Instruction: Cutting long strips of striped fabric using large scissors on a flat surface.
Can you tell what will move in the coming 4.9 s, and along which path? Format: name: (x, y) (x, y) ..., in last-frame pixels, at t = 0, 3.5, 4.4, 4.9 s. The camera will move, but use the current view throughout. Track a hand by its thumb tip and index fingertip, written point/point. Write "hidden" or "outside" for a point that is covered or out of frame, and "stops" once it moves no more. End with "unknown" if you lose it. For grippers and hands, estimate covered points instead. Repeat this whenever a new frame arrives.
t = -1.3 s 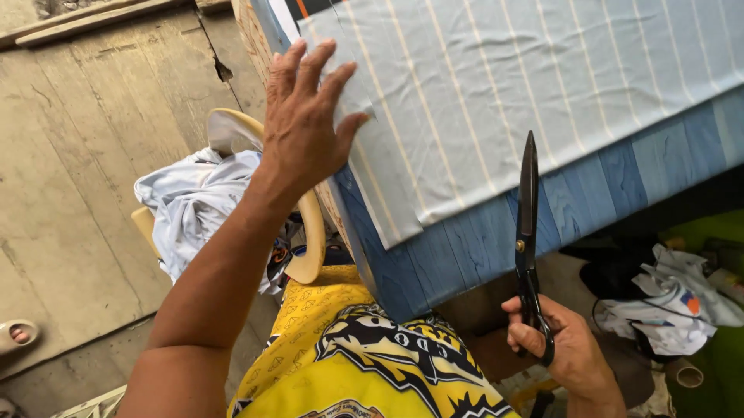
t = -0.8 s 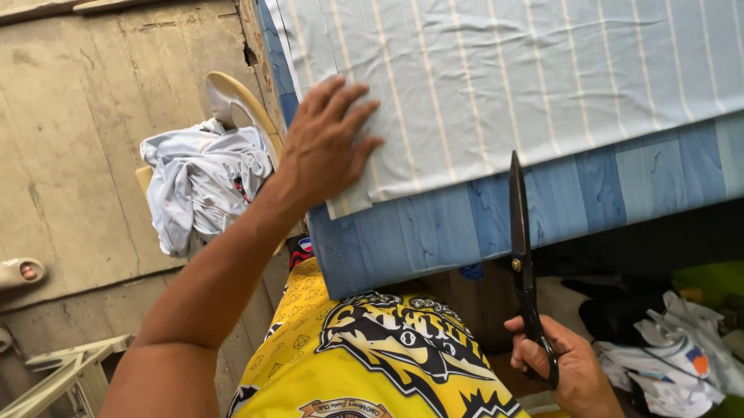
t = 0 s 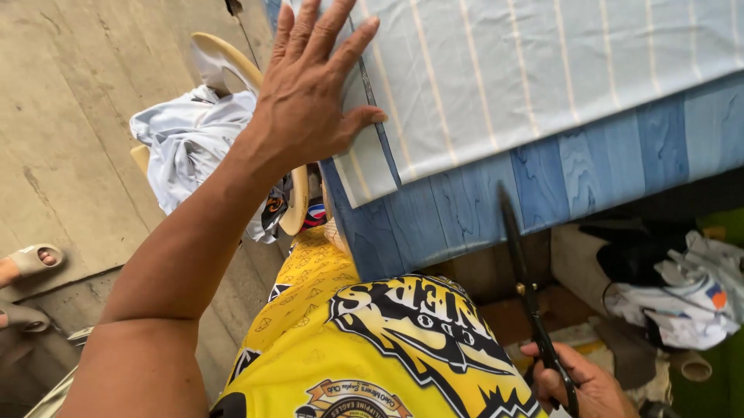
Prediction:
large black scissors: (525, 290) hidden (477, 285) (472, 278)
left hand: (392, 113)/(378, 20) (426, 169)/(429, 140) (398, 162)/(410, 156) (399, 161)/(408, 155)

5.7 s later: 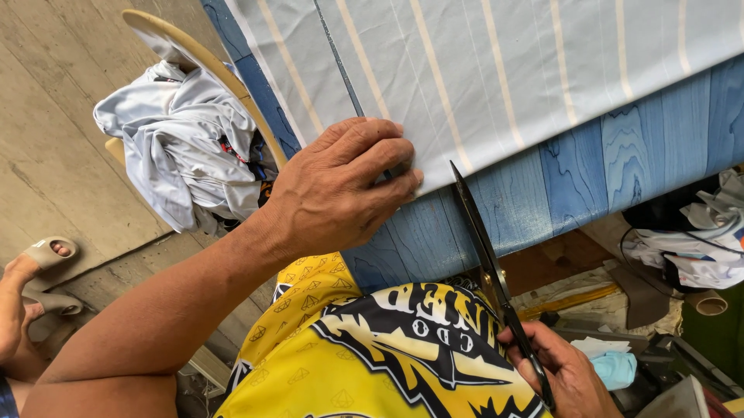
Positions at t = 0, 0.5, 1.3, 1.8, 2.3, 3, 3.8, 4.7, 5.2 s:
large black scissors: (494, 279) (495, 278) (490, 278) (492, 278) (492, 279) (487, 277) (491, 270) stops
left hand: (409, 181)/(418, 174) (412, 178)/(417, 173) (414, 180)/(417, 172) (415, 180)/(416, 173) (412, 180)/(416, 173) (413, 181)/(415, 174) (409, 174)/(411, 171) (403, 167)/(406, 168) (399, 169)/(408, 167)
right hand: (523, 342)/(499, 343) (526, 339)/(498, 344) (516, 343)/(499, 338) (522, 340)/(498, 342) (517, 353)/(502, 341) (524, 336)/(494, 342) (514, 343)/(503, 345) (506, 335)/(499, 340) (507, 333)/(505, 339)

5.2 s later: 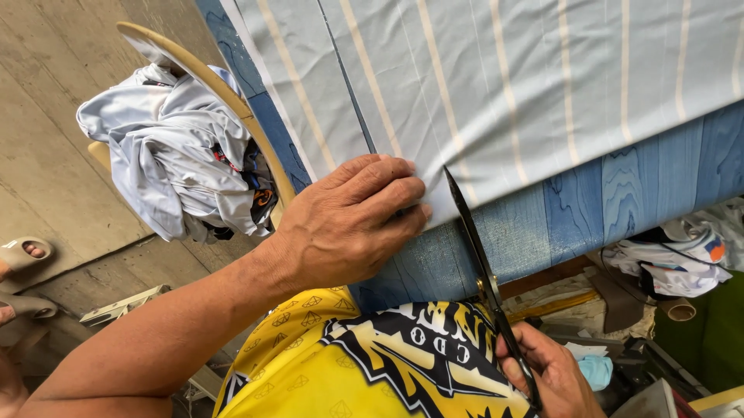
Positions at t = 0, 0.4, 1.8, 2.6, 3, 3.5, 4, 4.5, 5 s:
large black scissors: (488, 286) (485, 272) (478, 252) (476, 229) (473, 211) (471, 210) (467, 207) (464, 198) (463, 189)
left hand: (417, 212)/(425, 209) (414, 208)/(422, 206) (416, 198)/(412, 198) (408, 202)/(413, 199) (403, 202)/(413, 199) (399, 200)/(410, 198) (405, 199)/(416, 194) (398, 146)/(393, 94) (395, 142)/(390, 95)
right hand: (504, 355)/(502, 360) (501, 349)/(492, 350) (493, 328)/(486, 336) (494, 302)/(488, 317) (489, 290)/(480, 300) (488, 287)/(479, 299) (481, 283)/(480, 303) (485, 275)/(474, 293) (486, 263)/(472, 289)

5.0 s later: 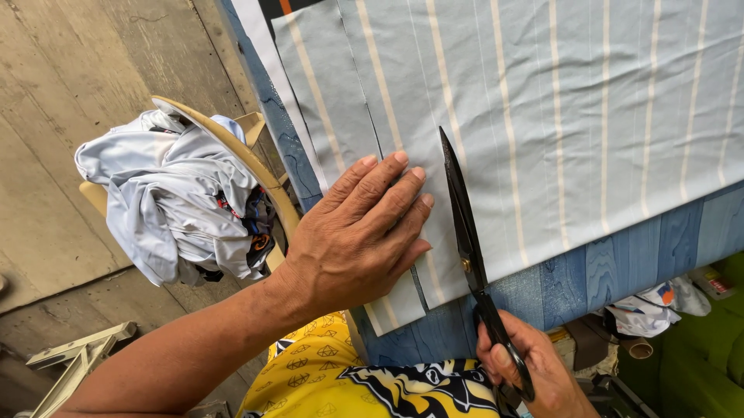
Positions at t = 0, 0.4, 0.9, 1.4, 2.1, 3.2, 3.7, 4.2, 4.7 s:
large black scissors: (473, 265) (475, 266) (472, 246) (469, 241) (463, 210) (461, 177) (460, 174) (453, 145) (450, 127)
left hand: (431, 239)/(429, 203) (429, 239)/(428, 203) (428, 240)/(427, 203) (427, 241)/(427, 204) (429, 240)/(430, 204) (429, 240)/(430, 204) (421, 149)/(402, 50) (416, 147)/(391, 52) (415, 148)/(391, 54)
right hand: (499, 337)/(481, 356) (491, 339)/(484, 356) (488, 327)/(481, 341) (486, 321)/(482, 338) (482, 298)/(480, 317) (486, 268)/(479, 287) (483, 262)/(480, 285) (481, 239)/(474, 263) (480, 220)/(470, 246)

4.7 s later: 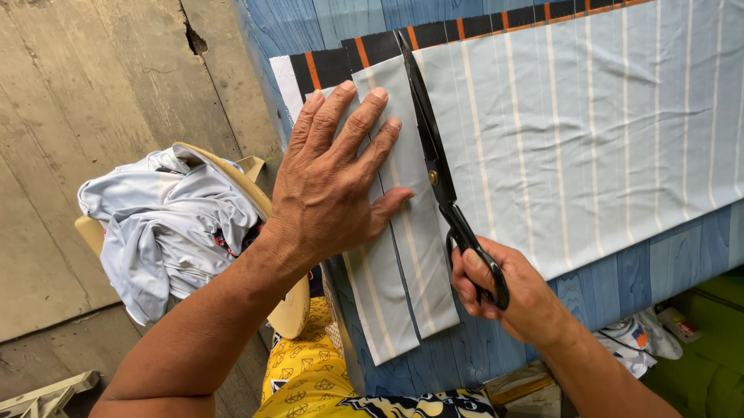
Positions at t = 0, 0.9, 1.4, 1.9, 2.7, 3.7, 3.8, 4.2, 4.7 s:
large black scissors: (439, 176) (440, 161) (498, 221) (524, 411) (502, 380) (495, 373) stops
left hand: (411, 192)/(395, 121) (412, 193)/(397, 123) (412, 190)/(403, 129) (489, 267)/(494, 193) (504, 333)/(484, 229) (505, 330)/(480, 225) (506, 331)/(480, 224) (498, 324)/(478, 222) (493, 324)/(486, 229)
right hand: (466, 253)/(458, 276) (466, 233)/(472, 261) (524, 339)/(503, 336) outside outside outside outside outside outside

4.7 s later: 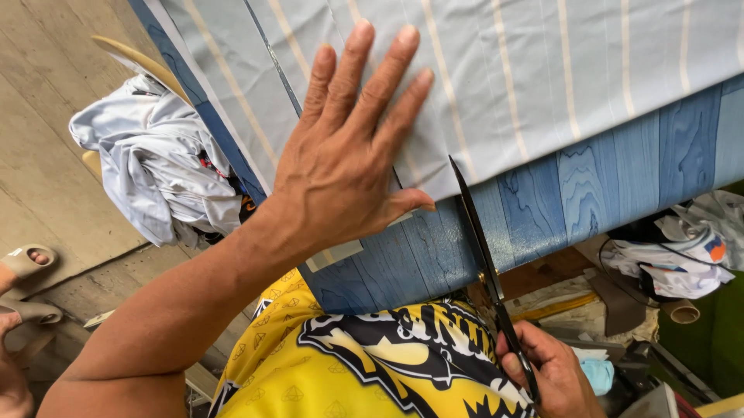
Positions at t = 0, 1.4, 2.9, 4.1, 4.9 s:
large black scissors: (489, 276) (485, 255) (479, 222) (468, 188) (462, 168)
left hand: (450, 208)/(432, 76) (414, 200)/(425, 174) (402, 192)/(418, 177) (408, 197)/(420, 168) (390, 116)/(375, 48)
right hand: (504, 351)/(502, 356) (501, 336)/(496, 339) (486, 299)/(487, 312) (482, 270)/(485, 296) (479, 255)/(472, 270)

